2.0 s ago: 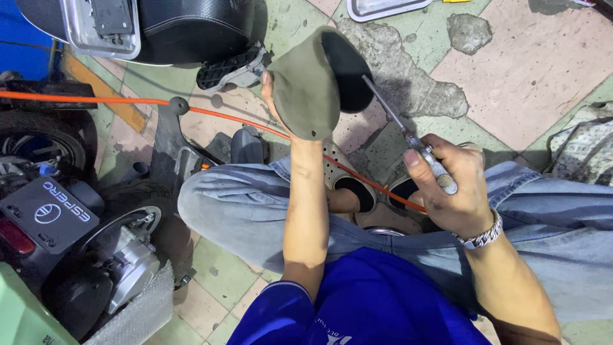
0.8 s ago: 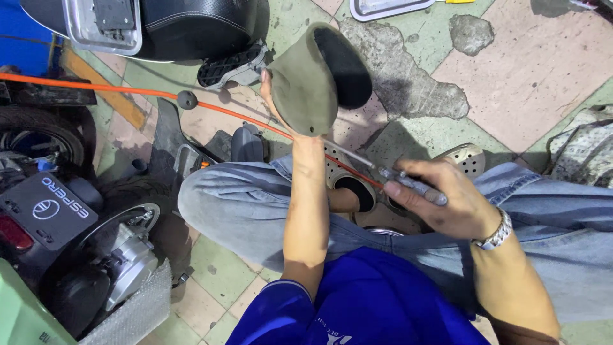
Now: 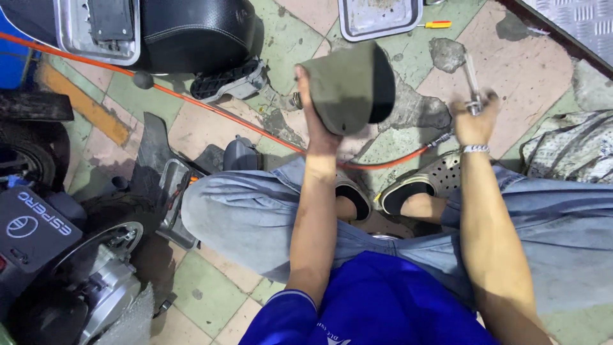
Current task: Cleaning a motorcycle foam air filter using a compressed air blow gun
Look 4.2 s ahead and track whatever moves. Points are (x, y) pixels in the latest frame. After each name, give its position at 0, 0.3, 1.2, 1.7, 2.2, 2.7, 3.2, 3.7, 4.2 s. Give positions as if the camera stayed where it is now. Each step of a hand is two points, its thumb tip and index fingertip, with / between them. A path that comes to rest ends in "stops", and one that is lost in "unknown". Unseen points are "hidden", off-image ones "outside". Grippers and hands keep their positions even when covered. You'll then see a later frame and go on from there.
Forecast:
black and olive foam air filter: (351, 86) (374, 107) (425, 97) (426, 96) (394, 142) (385, 94) (367, 44) (321, 27) (356, 42)
metal air blow gun with orange hose: (474, 101) (492, 122) (492, 122) (492, 122) (492, 122) (489, 123) (549, 59) (429, 162) (424, 145)
left hand: (299, 76)/(329, 61) (367, 71)/(367, 76) (400, 124)/(398, 102) (401, 131)/(397, 109) (376, 108)/(370, 91) (324, 87)/(331, 74) (311, 83)/(310, 70) (306, 79)/(269, 51) (330, 99)/(310, 76)
right hand: (446, 97)/(477, 91) (400, 104)/(407, 68) (451, 89)/(450, 85) (421, 106)/(441, 89) (399, 125)/(405, 106) (467, 124)/(479, 137) (539, 65)/(523, 57) (421, 173)/(406, 159) (421, 155)/(396, 147)

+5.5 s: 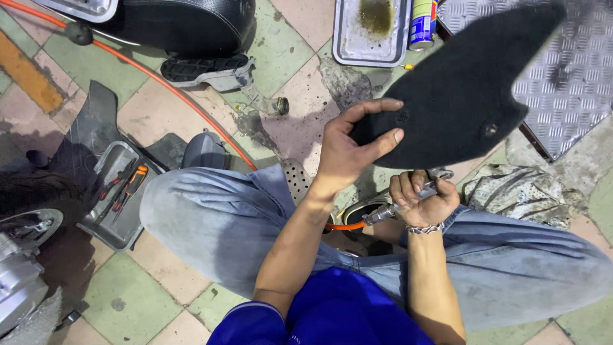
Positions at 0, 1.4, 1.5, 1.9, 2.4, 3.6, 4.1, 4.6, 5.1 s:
black and olive foam air filter: (458, 94) (402, 72) (408, 74) (406, 76) (414, 81) (418, 82) (352, 55) (342, 49) (360, 48)
metal air blow gun with orange hose: (433, 178) (424, 184) (428, 181) (432, 179) (419, 180) (421, 177) (417, 190) (412, 181) (427, 168)
left hand: (406, 138)/(400, 107) (352, 129)/(350, 110) (354, 133)/(352, 113) (353, 133)/(350, 114) (361, 145)/(364, 115) (359, 152)/(366, 102) (334, 94)/(323, 67) (332, 86)/(322, 67) (342, 92)/(335, 75)
right hand: (446, 182)/(423, 189) (424, 194)/(406, 190) (425, 191)/(407, 191) (428, 192)/(409, 196) (415, 192)/(402, 197) (414, 190)/(404, 197) (411, 199)/(396, 192) (393, 187)/(392, 187) (417, 175)/(412, 181)

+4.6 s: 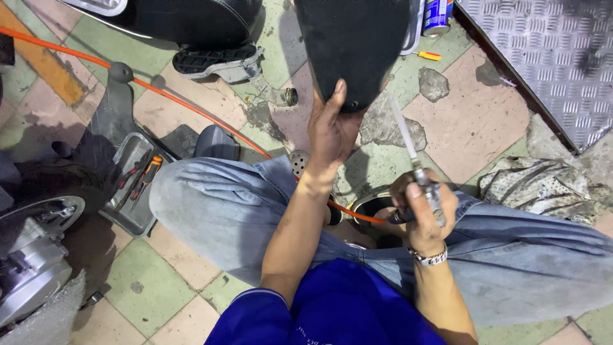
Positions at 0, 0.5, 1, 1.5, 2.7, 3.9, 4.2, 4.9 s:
black and olive foam air filter: (352, 43) (371, 42) (378, 45) (391, 45) (366, 68) (379, 80) (385, 83) (373, 92)
metal air blow gun with orange hose: (422, 180) (439, 166) (459, 144) (459, 139) (437, 154) (431, 160) (427, 162) (412, 164)
left hand: (341, 82)/(331, 62) (351, 88)/(344, 70) (358, 91)/(353, 76) (367, 100)/(357, 71) (371, 123)/(351, 84) (376, 133)/(359, 92) (378, 137)/(362, 97) (331, 86)/(336, 68)
right hand: (403, 185)/(402, 185) (427, 174)/(422, 180) (446, 149)/(437, 152) (451, 146)/(435, 151) (422, 170)/(418, 151) (410, 175)/(409, 165) (408, 172)/(407, 165) (397, 178)/(400, 170)

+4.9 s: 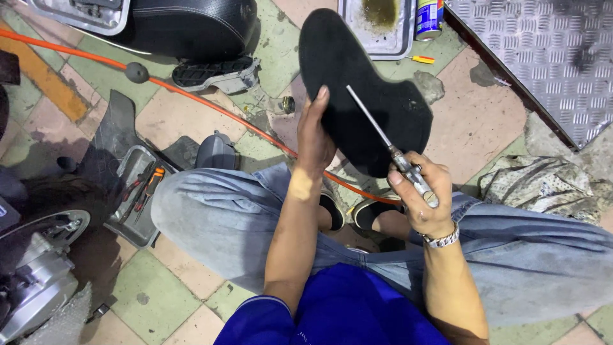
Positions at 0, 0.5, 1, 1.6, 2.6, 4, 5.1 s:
black and olive foam air filter: (364, 98) (362, 104) (363, 114) (368, 118) (372, 124) (339, 79) (363, 108)
metal air blow gun with orange hose: (404, 165) (403, 168) (414, 163) (419, 163) (426, 164) (380, 174) (399, 168)
left hand: (322, 94)/(327, 77) (350, 108)/(335, 87) (359, 111)/(344, 98) (368, 122)/(353, 96) (374, 131)/(364, 103) (334, 99)/(327, 63) (362, 99)/(350, 83)
right hand: (390, 179)/(393, 171) (393, 177)/(392, 167) (397, 175)/(395, 167) (394, 178)/(394, 167) (397, 175)/(398, 169) (371, 185)/(377, 186) (380, 177)/(384, 173)

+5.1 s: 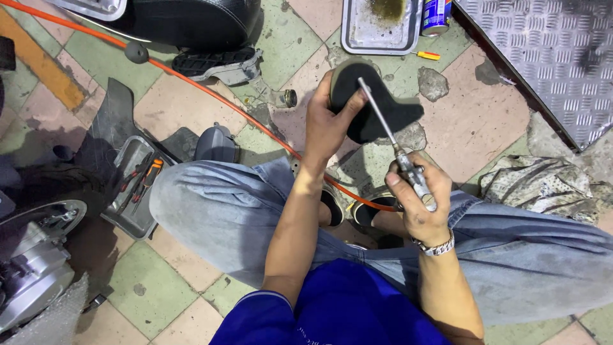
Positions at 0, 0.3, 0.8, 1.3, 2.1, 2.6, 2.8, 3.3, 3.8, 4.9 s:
black and olive foam air filter: (372, 103) (373, 120) (369, 114) (367, 113) (369, 113) (340, 86) (357, 88) (344, 69) (329, 59) (336, 62)
metal air blow gun with orange hose: (407, 167) (413, 164) (404, 169) (415, 164) (410, 167) (397, 169) (391, 166) (400, 170) (390, 173) (406, 169)
left hand: (372, 95)/(360, 77) (366, 87)/(362, 87) (374, 98)/(364, 80) (372, 99)/(364, 78) (370, 95)/(361, 77) (283, 70)/(300, 66) (301, 73)/(325, 62) (326, 87)/(322, 69) (310, 76)/(320, 61) (321, 83)/(331, 71)
right hand: (388, 175)/(392, 172) (388, 177)/(392, 171) (386, 177)/(391, 169) (395, 171)/(398, 164) (396, 174)/(393, 174) (378, 177)/(382, 177) (372, 177)/(377, 177) (385, 178)/(385, 168) (379, 182)/(376, 175) (389, 181)/(386, 173)

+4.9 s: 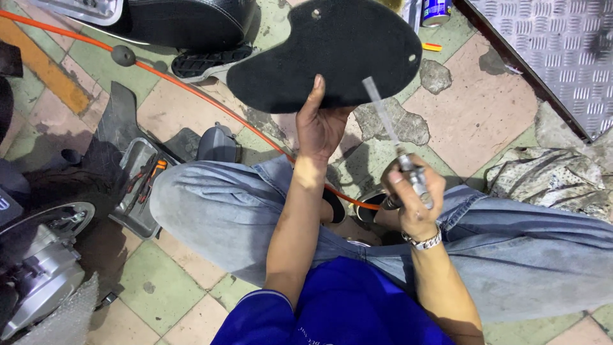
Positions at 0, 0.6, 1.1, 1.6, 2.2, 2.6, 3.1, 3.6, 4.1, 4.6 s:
black and olive foam air filter: (330, 58) (319, 58) (321, 57) (320, 59) (341, 70) (366, 81) (369, 86) (367, 88) (358, 76) (375, 88)
metal air blow gun with orange hose: (407, 165) (418, 162) (430, 158) (419, 162) (427, 161) (424, 162) (436, 159) (441, 152) (423, 138) (422, 159)
left hand: (316, 80)/(325, 67) (305, 73)/(316, 64) (312, 77)/(321, 65) (309, 78)/(318, 66) (343, 89)/(338, 73) (369, 99)/(364, 92) (372, 109)/(366, 90) (372, 108)/(366, 90) (362, 96)/(350, 74) (380, 113)/(368, 94)
right hand: (390, 177)/(387, 169) (406, 170)/(404, 171) (413, 161)/(409, 161) (402, 166)/(401, 163) (408, 166)/(403, 168) (410, 165)/(405, 164) (422, 164)/(412, 165) (423, 154)/(414, 158) (426, 125)/(427, 130) (423, 153)/(425, 159)

